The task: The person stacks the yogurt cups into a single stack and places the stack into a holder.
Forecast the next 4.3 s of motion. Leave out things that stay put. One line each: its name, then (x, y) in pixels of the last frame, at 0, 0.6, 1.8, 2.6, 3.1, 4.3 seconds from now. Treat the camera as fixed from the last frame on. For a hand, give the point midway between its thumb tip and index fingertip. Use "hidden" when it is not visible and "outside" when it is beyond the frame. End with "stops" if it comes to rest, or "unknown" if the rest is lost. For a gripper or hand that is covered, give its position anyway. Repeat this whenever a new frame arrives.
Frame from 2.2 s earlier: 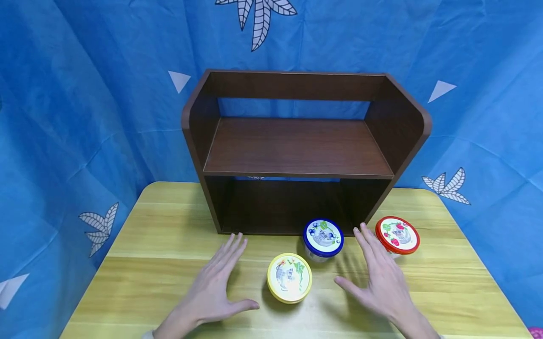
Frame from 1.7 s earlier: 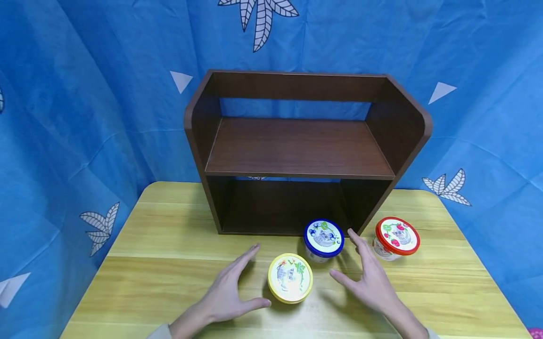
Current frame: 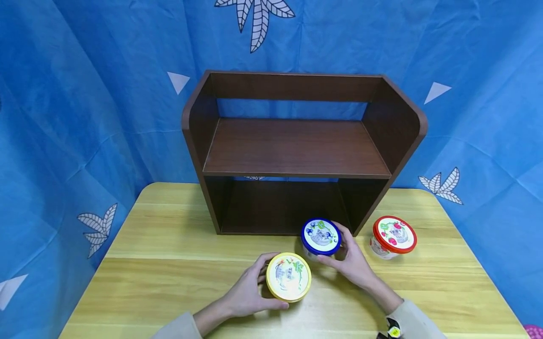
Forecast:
yogurt cup with yellow lid: (288, 279) (288, 279) (288, 279) (288, 279) (286, 282) (286, 292)
yogurt cup with blue lid: (320, 241) (320, 241) (329, 238) (318, 246) (307, 257) (294, 267)
right hand: (326, 238) (326, 238) (338, 235) (327, 243) (317, 251) (303, 260)

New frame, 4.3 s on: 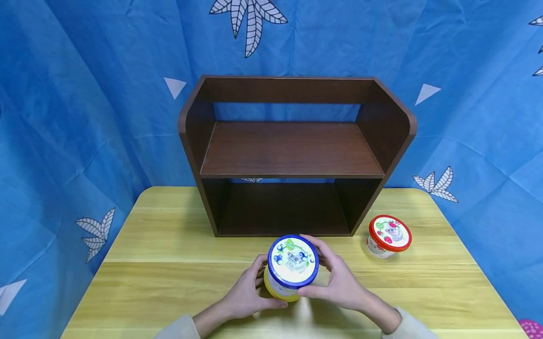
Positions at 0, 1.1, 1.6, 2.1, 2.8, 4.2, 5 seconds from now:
right hand: (300, 260) (326, 255) (361, 243) (401, 232) (416, 231) (398, 235) (398, 235)

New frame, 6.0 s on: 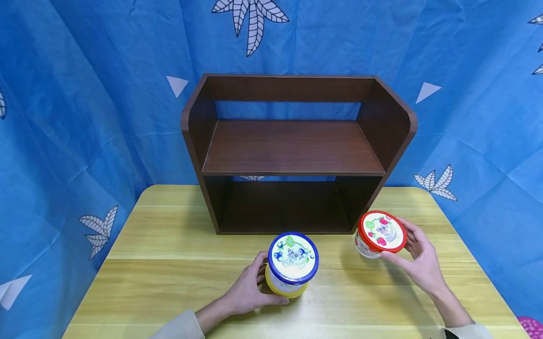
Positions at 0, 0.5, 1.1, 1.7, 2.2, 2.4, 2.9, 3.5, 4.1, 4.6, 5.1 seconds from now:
yogurt cup with red lid: (379, 235) (368, 233) (357, 229) (343, 229) (330, 230) (323, 232) (310, 237) (301, 243) stops
right hand: (389, 234) (381, 231) (370, 226) (358, 225) (343, 225) (337, 227) (324, 232) (313, 237) (309, 233) (310, 232) (326, 227)

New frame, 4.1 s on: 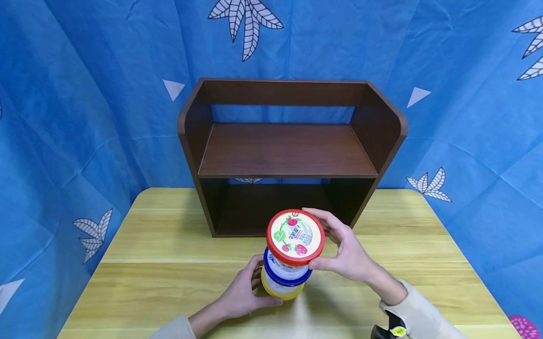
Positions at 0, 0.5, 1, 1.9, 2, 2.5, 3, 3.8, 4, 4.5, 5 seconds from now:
yogurt cup with yellow lid: (283, 294) (282, 294) (282, 294) (283, 294) (283, 294) (283, 293) (283, 294) (283, 293) (283, 293) (283, 292) (281, 277)
yogurt cup with blue lid: (286, 279) (286, 279) (286, 279) (286, 279) (286, 279) (286, 279) (286, 279) (286, 279) (286, 279) (286, 279) (291, 262)
yogurt cup with red lid: (294, 243) (294, 243) (294, 243) (294, 243) (294, 243) (294, 243) (294, 243) (294, 243) (294, 243) (294, 243) (289, 224)
left hand: (280, 274) (280, 274) (280, 275) (280, 275) (280, 275) (280, 274) (280, 274) (280, 274) (281, 274) (281, 273) (279, 262)
right hand: (304, 233) (305, 233) (321, 228) (403, 170) (409, 164) (414, 140) (407, 129) (401, 127) stops

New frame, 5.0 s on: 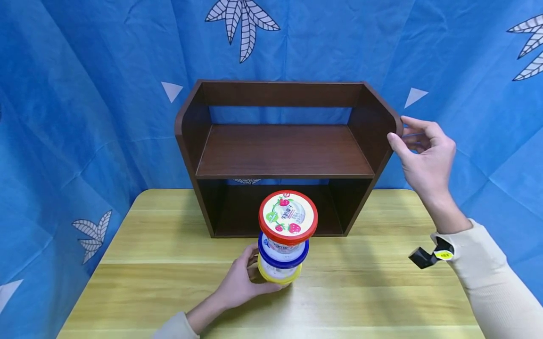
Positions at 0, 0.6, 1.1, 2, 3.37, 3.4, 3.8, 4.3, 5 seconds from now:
yogurt cup with yellow lid: (279, 277) (273, 262) (270, 249) (261, 225) (257, 193) (257, 192) (261, 177) (264, 167) (262, 167)
yogurt cup with blue lid: (282, 260) (276, 241) (273, 225) (261, 197) (256, 158) (256, 156) (260, 139) (264, 127) (265, 123)
yogurt cup with red lid: (287, 224) (280, 203) (276, 183) (263, 145) (256, 90) (256, 89) (259, 70) (263, 63) (268, 63)
left hand: (276, 263) (270, 247) (267, 236) (256, 213) (250, 180) (250, 179) (253, 164) (257, 155) (256, 153)

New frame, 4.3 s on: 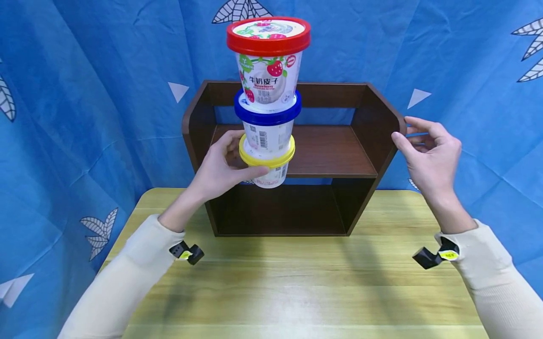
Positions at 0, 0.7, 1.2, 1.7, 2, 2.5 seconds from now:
yogurt cup with blue lid: (268, 125) (269, 121) (272, 120) (272, 117) stops
yogurt cup with red lid: (268, 62) (273, 62) (277, 62) (278, 59) stops
right hand: (399, 127) (401, 129) (405, 136) stops

